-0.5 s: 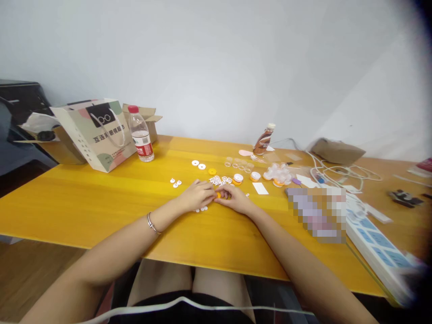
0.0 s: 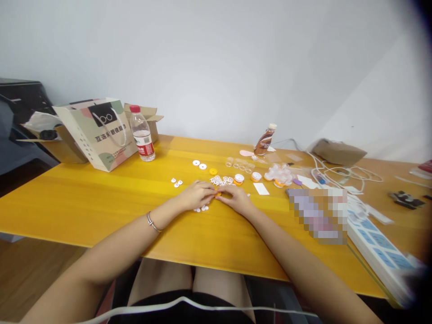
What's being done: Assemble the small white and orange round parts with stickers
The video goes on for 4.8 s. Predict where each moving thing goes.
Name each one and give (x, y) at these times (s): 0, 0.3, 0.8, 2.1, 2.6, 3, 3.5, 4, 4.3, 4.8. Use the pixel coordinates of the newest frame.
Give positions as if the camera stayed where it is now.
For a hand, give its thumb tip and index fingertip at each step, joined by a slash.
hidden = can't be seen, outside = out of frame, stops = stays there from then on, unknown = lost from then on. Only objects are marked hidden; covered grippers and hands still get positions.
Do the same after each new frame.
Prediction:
small white disc: hidden hidden hidden hidden hidden hidden hidden (200, 207) (202, 200) (210, 189)
left hand: (213, 196)/(218, 195) (212, 196)/(218, 196) (213, 196)/(217, 196) (210, 202)/(213, 200) (216, 193)/(215, 193) (215, 189)/(215, 189) (203, 209)/(202, 204) (200, 213)/(202, 208) (201, 205)/(205, 205) (209, 192)/(211, 193)

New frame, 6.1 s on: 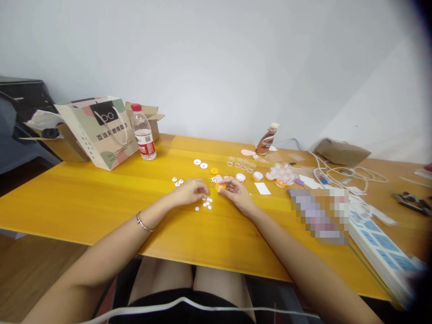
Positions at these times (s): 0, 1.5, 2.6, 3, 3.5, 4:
orange round disc: (220, 187) (215, 194) (226, 182) (246, 170) (243, 172) (221, 183)
white and orange round base: (240, 178) (240, 178) hidden hidden (227, 172) (212, 178)
left hand: (206, 196)/(208, 195) (212, 190)/(211, 190) (216, 181)/(215, 182) (242, 179)/(242, 177) (231, 174)/(230, 167) (212, 182)/(217, 173)
right hand: (220, 189)/(221, 184) (213, 198)/(212, 190) (228, 185)/(228, 178) (246, 173)/(251, 167) (242, 174)/(246, 167) (220, 187)/(224, 180)

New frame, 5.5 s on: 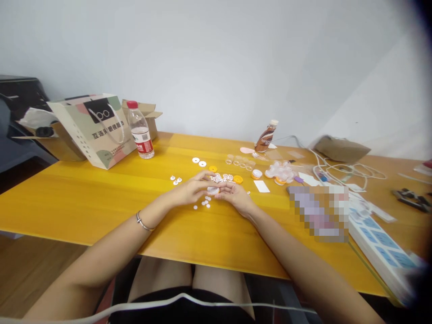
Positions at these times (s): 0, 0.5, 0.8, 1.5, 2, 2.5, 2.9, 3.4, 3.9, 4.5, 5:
white and orange round base: (213, 191) (213, 192) (216, 195) (218, 202) stops
white perforated wheel: (248, 193) (248, 193) (248, 193) (248, 193) (248, 193) (244, 194) (228, 187) (216, 184) stops
left hand: (206, 191)/(222, 186) (208, 193)/(221, 186) (215, 199)/(225, 187) (205, 190)/(212, 183) (214, 191)/(219, 182) (207, 183)/(211, 185) (209, 182)/(212, 180) (215, 184)/(216, 182) stops
right hand: (215, 196)/(215, 187) (215, 197)/(213, 188) (217, 195)/(213, 190) (222, 202)/(218, 199) (238, 175)/(238, 179) (244, 196)/(243, 190) (230, 190)/(232, 193) (220, 182)/(219, 185) (221, 183)/(218, 185) (218, 187)/(214, 188) (216, 188)/(213, 189)

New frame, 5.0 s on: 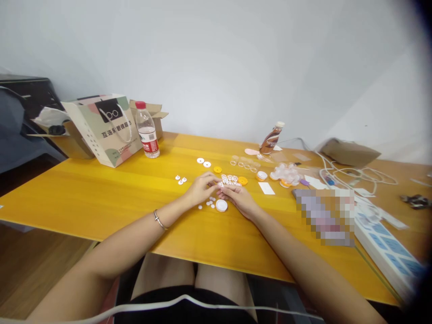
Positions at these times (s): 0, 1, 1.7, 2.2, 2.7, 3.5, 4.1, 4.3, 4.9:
white perforated wheel: (221, 185) (233, 179) (226, 184) (224, 186) stops
left hand: (219, 185)/(222, 182) (221, 190)/(229, 185) (216, 187)/(215, 188) (219, 186)/(224, 186) (219, 189)/(223, 188) (219, 185)/(225, 185) (219, 186)/(226, 184) (219, 185)/(223, 184) (220, 187)/(225, 181)
right hand: (221, 188)/(218, 189) (234, 180)/(237, 178) (227, 185)/(232, 183) (225, 189)/(226, 183) (222, 193)/(222, 187) (223, 191)/(225, 187) stops

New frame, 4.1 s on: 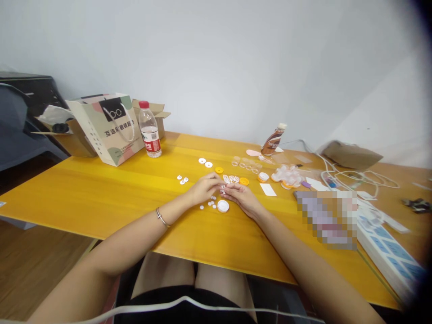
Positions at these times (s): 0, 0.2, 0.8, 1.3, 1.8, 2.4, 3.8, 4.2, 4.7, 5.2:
white and orange round base: (223, 206) (223, 206) (223, 206) (223, 206) (223, 206) (223, 206) (223, 206) (224, 206) (222, 198) (222, 196)
white perforated wheel: (223, 189) (223, 187) (223, 187) (222, 190) (222, 190) (222, 189) (224, 199) (225, 200) (222, 193) (222, 193)
left hand: (221, 186)/(228, 184) (220, 186)/(224, 184) (222, 187)/(227, 181) (219, 190)/(225, 189) (219, 190)/(225, 189) (222, 190)/(228, 187) (225, 200)/(227, 198) (226, 204)/(227, 203) (224, 195)/(224, 194) (233, 177)/(232, 174)
right hand: (225, 190)/(226, 188) (225, 190)/(225, 187) (225, 189)/(225, 187) (224, 195)/(222, 189) (224, 193)/(226, 190) (225, 191)/(228, 189) (222, 212)/(219, 199) (221, 209)/(223, 203) (219, 201)/(220, 196) (220, 202)/(221, 196)

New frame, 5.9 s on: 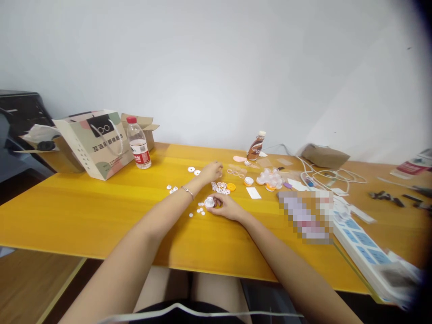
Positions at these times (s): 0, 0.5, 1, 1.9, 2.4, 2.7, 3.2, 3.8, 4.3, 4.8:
clear plastic cap: (222, 169) (209, 199) (209, 198) (209, 193) (207, 195) (206, 193) (208, 195) stops
left hand: (221, 171)/(223, 168) (212, 204)/(216, 198) (211, 201)/(215, 195) (209, 194)/(203, 190) (207, 190)/(207, 187) (206, 188)/(207, 185) (206, 191)/(204, 189) (203, 194)/(210, 190) (204, 197)/(209, 194) (203, 198)/(211, 195)
right hand: (208, 208)/(208, 203) (209, 209)/(209, 204) (207, 208)/(210, 205) (207, 201)/(204, 191) (206, 201)/(201, 198) (206, 199)/(203, 199) stops

